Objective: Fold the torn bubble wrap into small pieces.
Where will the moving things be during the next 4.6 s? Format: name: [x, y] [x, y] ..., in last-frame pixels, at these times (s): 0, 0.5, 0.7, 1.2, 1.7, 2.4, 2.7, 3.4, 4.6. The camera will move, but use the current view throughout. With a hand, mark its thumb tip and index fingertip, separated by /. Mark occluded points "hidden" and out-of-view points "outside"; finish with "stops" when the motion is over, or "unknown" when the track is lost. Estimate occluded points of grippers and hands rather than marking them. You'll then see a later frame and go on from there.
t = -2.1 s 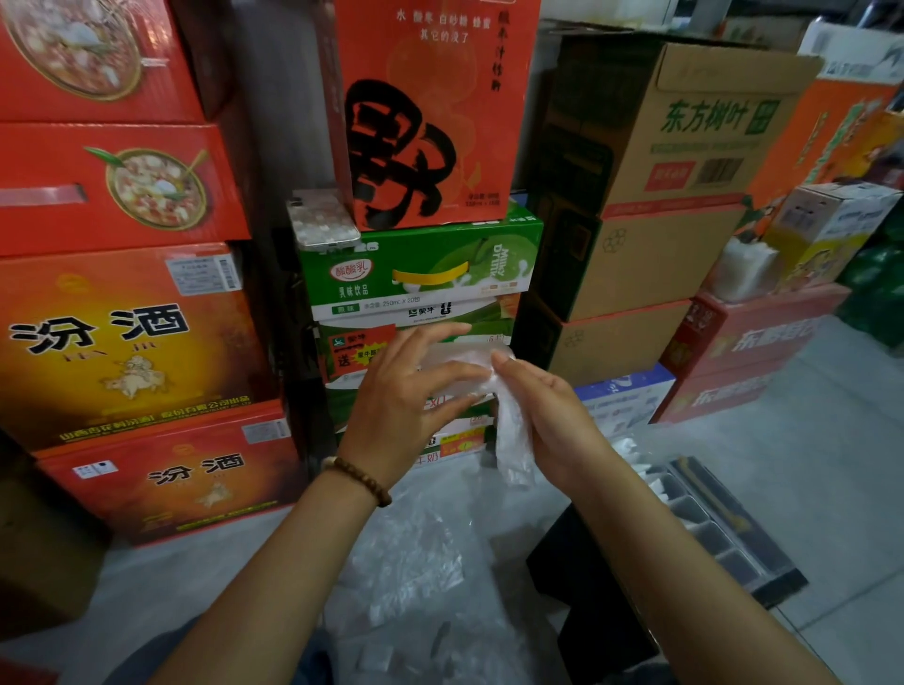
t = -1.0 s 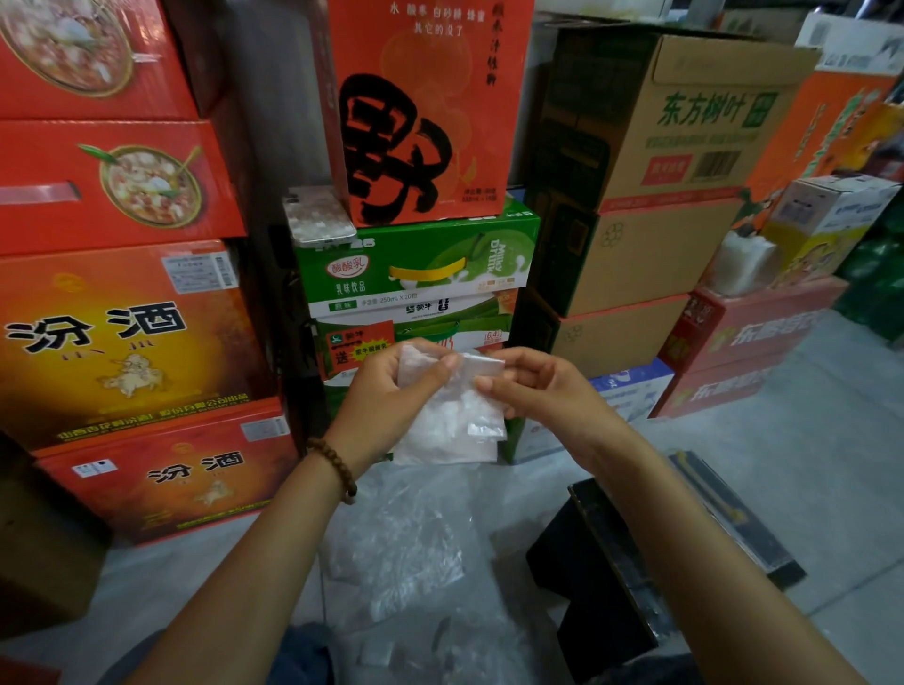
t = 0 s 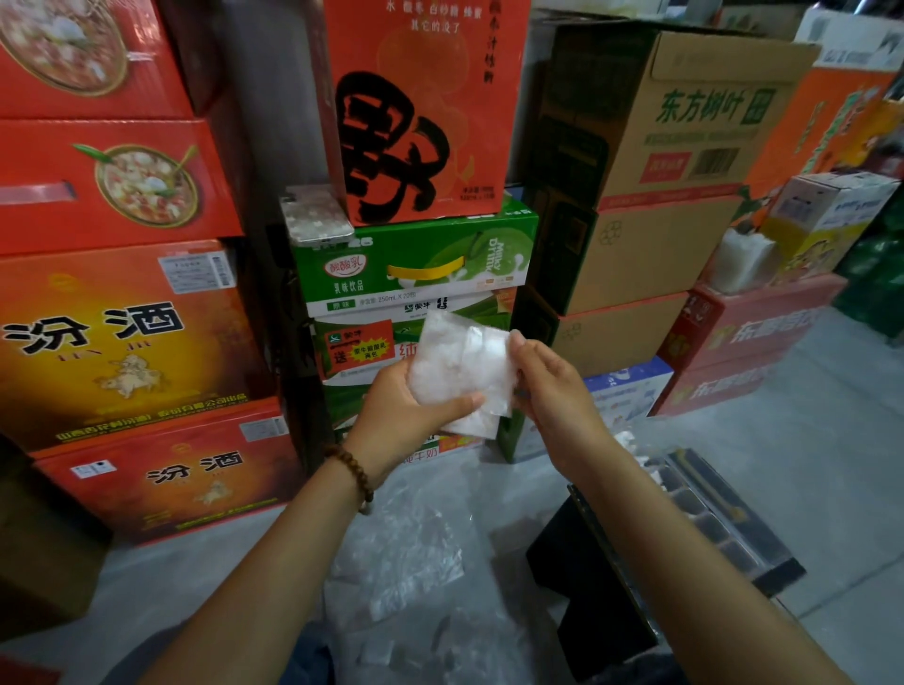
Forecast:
translucent white plastic wrap piece: [462, 370] [463, 374] [469, 373] [464, 365] [435, 352] [452, 361] [461, 361] [475, 334] [439, 353]
left hand: [481, 399]/[464, 367] [486, 396]/[471, 367] [486, 386]/[473, 367] [480, 392]/[467, 370] [428, 340]/[434, 340] [447, 398]/[447, 348] [441, 368]/[450, 359] [429, 332]/[429, 357] [445, 341]/[446, 341]
right hand: [507, 335]/[492, 360] [496, 342]/[475, 361] [497, 348]/[482, 356] [519, 326]/[499, 329] [480, 369]/[453, 352] [468, 404]/[467, 358] [480, 374]/[470, 366] [496, 346]/[488, 356] [482, 357]/[471, 364]

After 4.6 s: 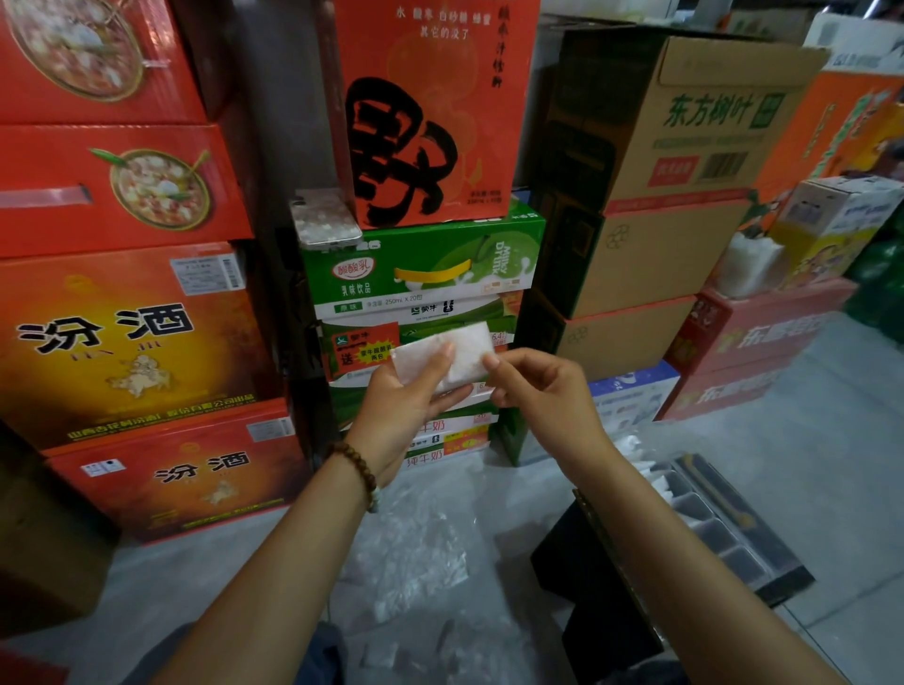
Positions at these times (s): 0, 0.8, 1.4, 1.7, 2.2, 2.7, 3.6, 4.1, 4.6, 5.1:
translucent white plastic wrap piece: [446, 356] [483, 379] [476, 374] [476, 378] [472, 387] [472, 370] [468, 388] [475, 363] [483, 358] [564, 370]
left hand: [452, 344]/[454, 344] [467, 347]/[477, 379] [436, 334]/[462, 364] [466, 347]/[472, 364] [466, 370]/[470, 368] [455, 369]/[456, 363] [456, 368]/[462, 365] [464, 352]/[466, 362] [469, 334]/[480, 358] [549, 345]/[559, 365]
right hand: [489, 360]/[477, 367] [496, 341]/[496, 371] [509, 335]/[499, 366] [507, 335]/[506, 369] [512, 335]/[509, 370] [489, 361]/[514, 355] [477, 379]/[481, 378] [478, 350]/[471, 364] [479, 357]/[474, 360] [564, 363]/[548, 363]

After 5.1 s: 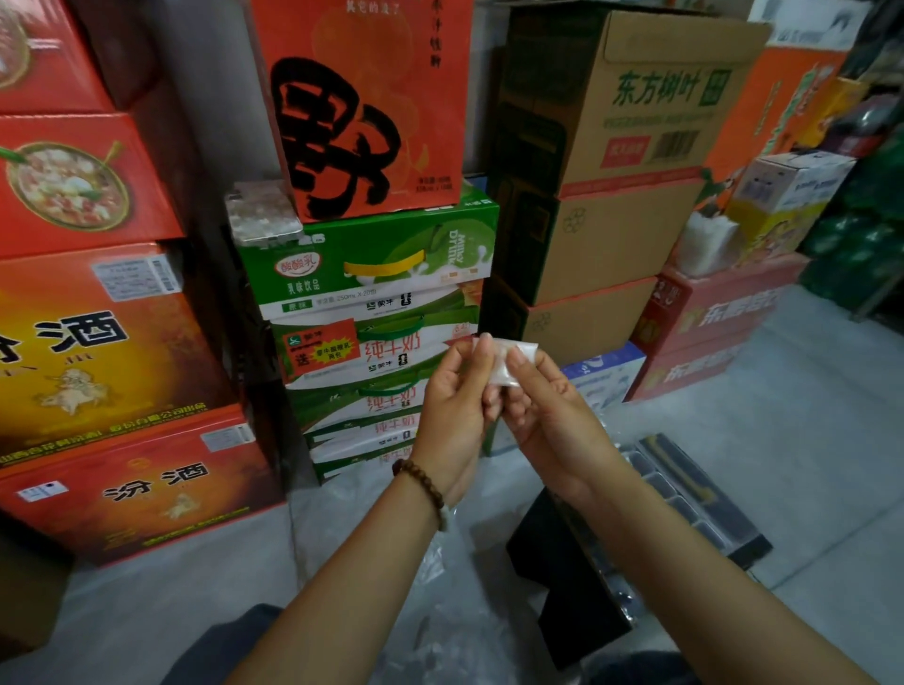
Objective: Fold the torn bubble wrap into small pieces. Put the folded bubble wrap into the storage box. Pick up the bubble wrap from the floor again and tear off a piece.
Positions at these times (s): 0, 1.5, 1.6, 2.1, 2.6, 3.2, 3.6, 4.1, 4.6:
translucent white plastic wrap piece: [504, 362] [645, 485] [647, 487] [644, 488] [630, 496] [630, 496] hidden hidden hidden
clear thin plastic wrap sheet: [353, 530] [353, 530] [353, 530] [353, 530] [353, 530] [353, 530] [353, 530] [400, 519] [418, 428]
left hand: [493, 336]/[505, 356] [636, 489]/[633, 485] [637, 490]/[633, 485] [636, 495]/[633, 490] [597, 489]/[595, 474] [379, 557]/[361, 548] [387, 556]/[369, 539] [415, 560]/[384, 518] [402, 404]/[408, 393]
right hand: [509, 353]/[495, 355] [656, 477]/[650, 484] [658, 479]/[651, 485] [649, 501]/[645, 477] [631, 487]/[627, 473] [458, 544]/[468, 540] [436, 555]/[450, 548] [423, 510]/[423, 513] [461, 378]/[473, 379]

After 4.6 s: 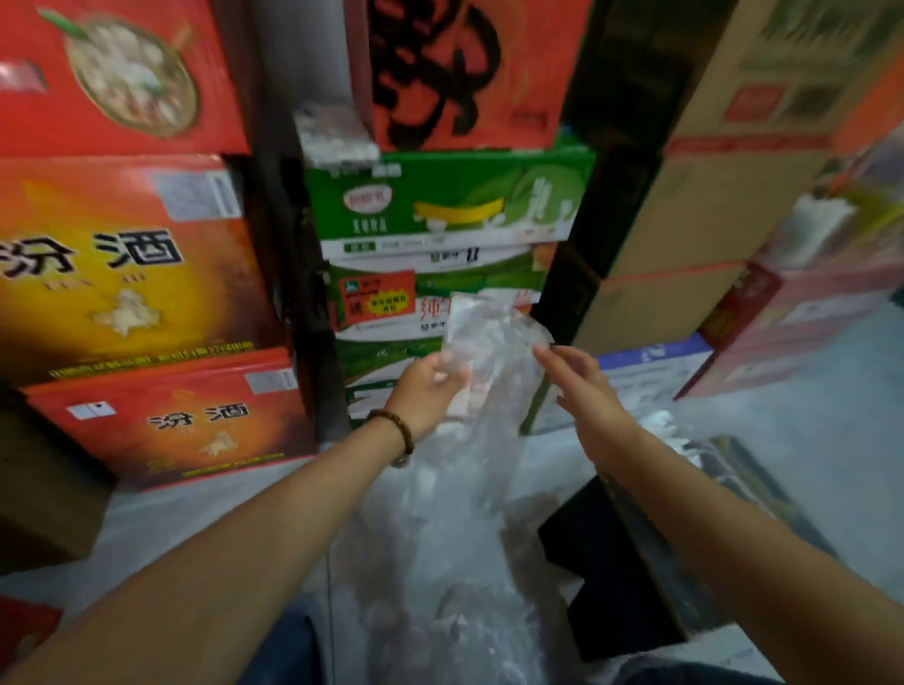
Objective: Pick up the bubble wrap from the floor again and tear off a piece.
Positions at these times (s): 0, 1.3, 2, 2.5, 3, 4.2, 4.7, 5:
clear thin plastic wrap sheet: [477, 395] [449, 395] [459, 385] [477, 370] [474, 367] [456, 380] [499, 392] [502, 401]
left hand: [466, 367]/[472, 357] [370, 287]/[378, 315] [353, 289]/[364, 330] [359, 283]/[383, 324] [367, 280]/[391, 317] [363, 281]/[377, 330] [446, 311]/[468, 342] [462, 298]/[477, 344]
right hand: [535, 346]/[544, 350] [561, 403]/[558, 383] [623, 336]/[619, 366] [663, 311]/[663, 344] [612, 333]/[615, 327] [602, 354]/[627, 399] [568, 341]/[545, 342] [542, 342]/[535, 369]

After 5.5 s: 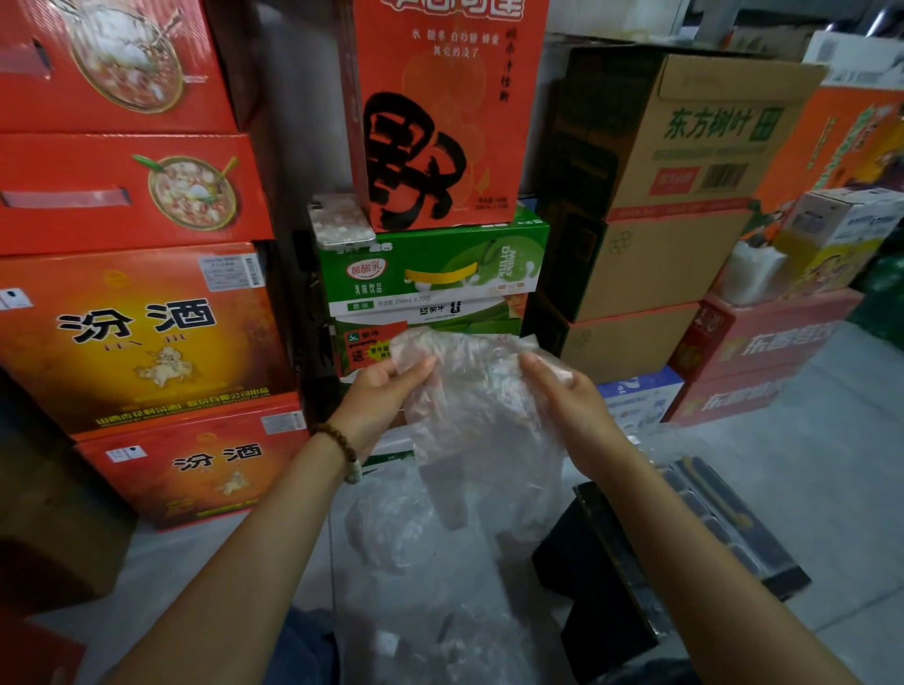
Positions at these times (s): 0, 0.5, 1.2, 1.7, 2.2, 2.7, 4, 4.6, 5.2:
clear thin plastic wrap sheet: [477, 424] [459, 431] [492, 429] [484, 441] [470, 441] [468, 443] [526, 379] [514, 376] [508, 393]
left hand: [429, 354]/[437, 359] [401, 335]/[423, 342] [455, 354]/[457, 335] [469, 362]/[486, 361] [450, 352]/[465, 353] [442, 349]/[462, 350] [477, 363]/[487, 395] [443, 364]/[445, 370] [465, 387]/[469, 394]
right hand: [522, 352]/[503, 365] [526, 354]/[504, 375] [524, 347]/[495, 348] [498, 350]/[466, 354] [501, 357]/[485, 360] [498, 354]/[482, 362] [578, 306]/[534, 310] [583, 309]/[547, 312] [549, 326]/[524, 330]

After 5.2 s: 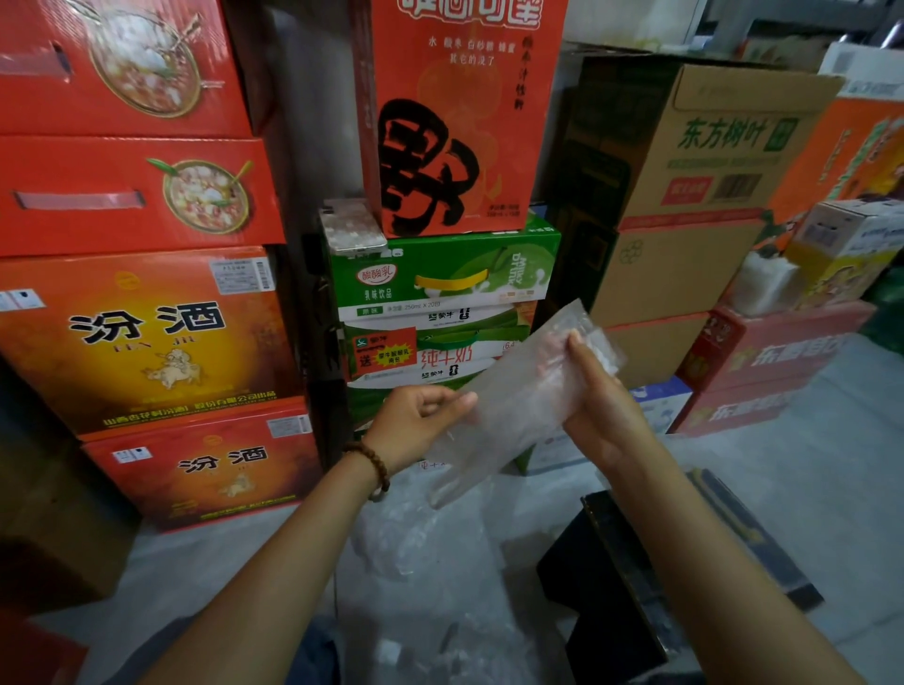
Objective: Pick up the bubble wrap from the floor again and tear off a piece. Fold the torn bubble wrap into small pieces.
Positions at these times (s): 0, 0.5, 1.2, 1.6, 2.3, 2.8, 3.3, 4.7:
clear thin plastic wrap sheet: [520, 403] [535, 405] [482, 390] [475, 412] [472, 415] [471, 415] [494, 411] [482, 395]
left hand: [476, 396]/[480, 403] [497, 423]/[497, 425] [461, 371]/[463, 364] [437, 363]/[429, 335] [442, 375]/[445, 367] [439, 355]/[437, 363] [464, 374]/[470, 386] [413, 317]/[438, 350]
right hand: [562, 336]/[536, 339] [575, 338]/[556, 348] [511, 376]/[502, 378] [512, 375]/[527, 360] [508, 385]/[503, 375] [509, 373]/[512, 380] [526, 342]/[509, 376] [532, 337]/[523, 372]

